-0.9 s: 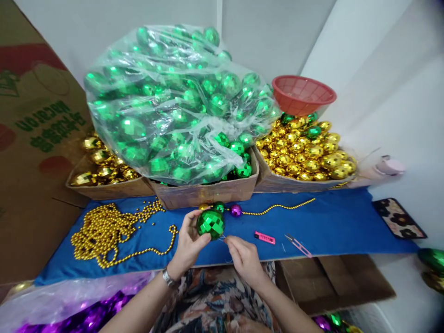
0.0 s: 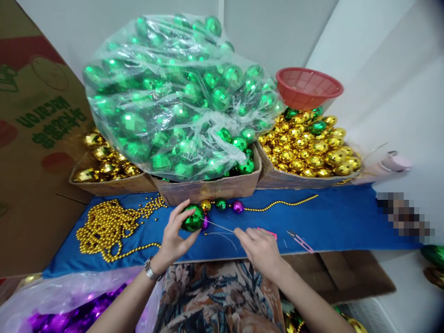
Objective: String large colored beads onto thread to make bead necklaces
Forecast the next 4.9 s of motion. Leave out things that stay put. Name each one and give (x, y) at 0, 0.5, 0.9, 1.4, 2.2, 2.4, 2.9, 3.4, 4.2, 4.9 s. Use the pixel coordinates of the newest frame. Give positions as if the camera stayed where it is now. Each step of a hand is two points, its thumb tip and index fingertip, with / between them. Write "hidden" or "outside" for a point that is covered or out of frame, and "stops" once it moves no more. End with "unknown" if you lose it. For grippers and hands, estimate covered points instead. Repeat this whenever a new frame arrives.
large green faceted bead: (193, 218) (209, 233) (192, 212) (195, 211) (209, 219) (209, 220) (208, 220) (208, 219) (204, 221) (202, 221)
long needle with thread: (222, 228) (225, 233) (226, 218) (222, 231) (223, 233) (224, 233) (224, 233) (223, 232) (220, 233) (217, 233)
left hand: (198, 229)/(195, 210) (213, 245)/(217, 218) (189, 210)/(187, 199) (184, 205)/(194, 201) (205, 225)/(201, 207) (206, 226)/(200, 207) (205, 226)/(200, 207) (204, 226)/(199, 207) (199, 224)/(197, 207) (198, 222)/(193, 204)
right hand: (243, 234)/(236, 231) (234, 227)/(229, 226) (246, 233)/(239, 231) (239, 244)/(232, 245) (233, 237)/(226, 237) (233, 238)/(225, 236) (233, 239)/(225, 237) (233, 239)/(225, 237) (229, 239)/(221, 241) (229, 240)/(221, 241)

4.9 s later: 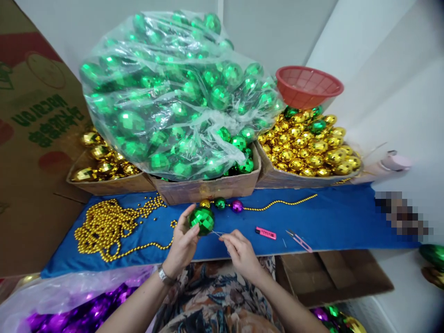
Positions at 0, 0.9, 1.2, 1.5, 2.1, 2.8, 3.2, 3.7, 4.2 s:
large green faceted bead: (201, 221) (119, 168) stops
large green faceted bead: hidden (249, 165) (249, 165) (249, 165) (246, 160) (198, 209) (195, 213) (209, 223) (212, 227)
long needle with thread: (216, 233) (216, 226) (229, 218) (245, 217) (243, 220) (228, 220) (225, 222) (228, 230) (230, 234)
left hand: (197, 223)/(192, 204) (129, 171)/(105, 161) (174, 192)/(171, 187) (250, 176)/(252, 161) (246, 170)/(248, 154) (192, 208)/(196, 191) (191, 214)/(196, 195) (212, 236)/(206, 207) (216, 240)/(210, 210)
right hand: (228, 240)/(220, 241) (235, 238)/(225, 233) (245, 235)/(236, 230) (253, 234)/(246, 230) (251, 237)/(243, 231) (250, 238)/(240, 230) (249, 237)/(238, 230) (243, 235)/(233, 231) (240, 238)/(231, 235)

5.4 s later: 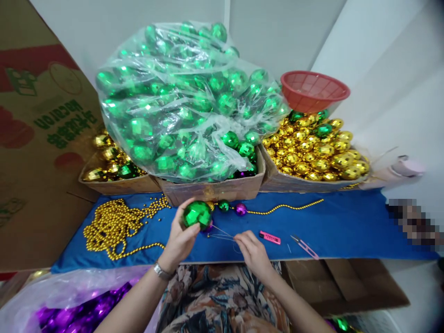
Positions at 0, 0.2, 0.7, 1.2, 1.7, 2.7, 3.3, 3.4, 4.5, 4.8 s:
large green faceted bead: (197, 216) (193, 215) (193, 219) (193, 219) (207, 224) (191, 211) (201, 217) (205, 222) (208, 227) (209, 228)
long needle with thread: (223, 232) (226, 224) (221, 227) (221, 226) (222, 231) (222, 230) (221, 234) (222, 236) (223, 241) (224, 242)
left hand: (202, 226)/(195, 201) (202, 225)/(189, 199) (202, 226)/(195, 204) (200, 225)/(195, 205) (206, 234)/(217, 215) (182, 203)/(190, 203) (195, 215)/(200, 206) (200, 222)/(203, 208) (204, 232)/(206, 210) (204, 234)/(204, 210)
right hand: (240, 241)/(233, 240) (247, 237)/(239, 232) (246, 236)/(236, 232) (246, 236)/(237, 231) (236, 234)/(231, 232) (242, 243)/(235, 241) (234, 244)/(227, 243) (233, 243)/(226, 242) stops

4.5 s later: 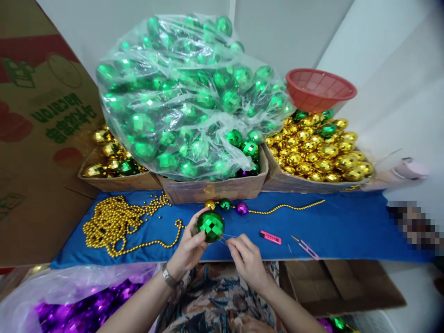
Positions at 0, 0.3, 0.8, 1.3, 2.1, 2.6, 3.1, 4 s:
large green faceted bead: (210, 227) (211, 227) (210, 229) (210, 229) (210, 230) (146, 194) hidden hidden
large green faceted bead: (250, 149) (250, 149) (250, 149) (250, 149) (250, 149) (250, 149) (250, 149) (275, 145)
long needle with thread: (224, 240) (225, 241) (225, 242) (224, 242) (224, 244) (220, 230) (228, 226) (253, 223)
left hand: (206, 232)/(208, 209) (206, 233)/(206, 209) (209, 237)/(207, 212) (208, 237)/(206, 211) (207, 239)/(206, 211) (141, 192)/(140, 185) (176, 192)/(173, 189) (278, 158)/(277, 133)
right hand: (232, 246)/(225, 245) (233, 246)/(225, 244) (232, 247)/(225, 247) (231, 247)/(224, 247) (231, 247)/(225, 250) (237, 245)/(230, 245) (243, 243)/(236, 242) (261, 241)/(254, 241)

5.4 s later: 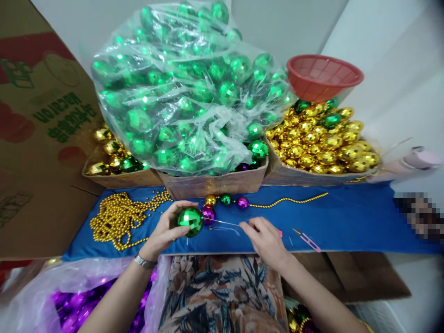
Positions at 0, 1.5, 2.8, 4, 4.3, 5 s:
large green faceted bead: (190, 221) (207, 223) (206, 225) (190, 216) (180, 214) (188, 215)
long needle with thread: (223, 222) (223, 233) (221, 236) (215, 228) (217, 224) (213, 223)
left hand: (190, 227)/(192, 205) (207, 232)/(205, 207) (205, 234)/(205, 207) (189, 219)/(188, 199) (190, 219)/(176, 199) (191, 225)/(198, 208)
right hand: (251, 228)/(239, 225) (232, 237)/(224, 238) (227, 239)/(223, 243) (231, 239)/(224, 239) (236, 234)/(227, 229) (232, 227)/(223, 226)

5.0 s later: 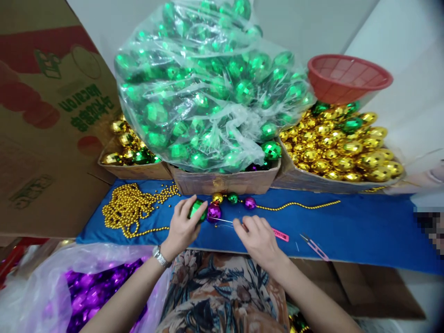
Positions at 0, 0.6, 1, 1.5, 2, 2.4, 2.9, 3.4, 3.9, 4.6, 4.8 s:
large green faceted bead: (197, 211) (209, 219) (194, 205) (197, 205) (210, 214) (214, 221) stops
long needle with thread: (221, 220) (224, 218) (227, 215) (224, 225) (227, 229) (230, 234) stops
left hand: (199, 221)/(208, 205) (216, 225)/(214, 203) (200, 206)/(193, 192) (188, 197)/(196, 195) (205, 213)/(208, 200) (212, 226)/(212, 203) (211, 226)/(212, 203) (210, 225)/(212, 203) (212, 224)/(215, 204) (214, 226)/(210, 204) (210, 224)/(212, 204)
right hand: (241, 227)/(231, 224) (235, 225)/(231, 224) (247, 228)/(241, 226) (242, 238)/(236, 237) (237, 235)/(230, 234) (236, 237)/(230, 236) (236, 238)/(229, 237) stops

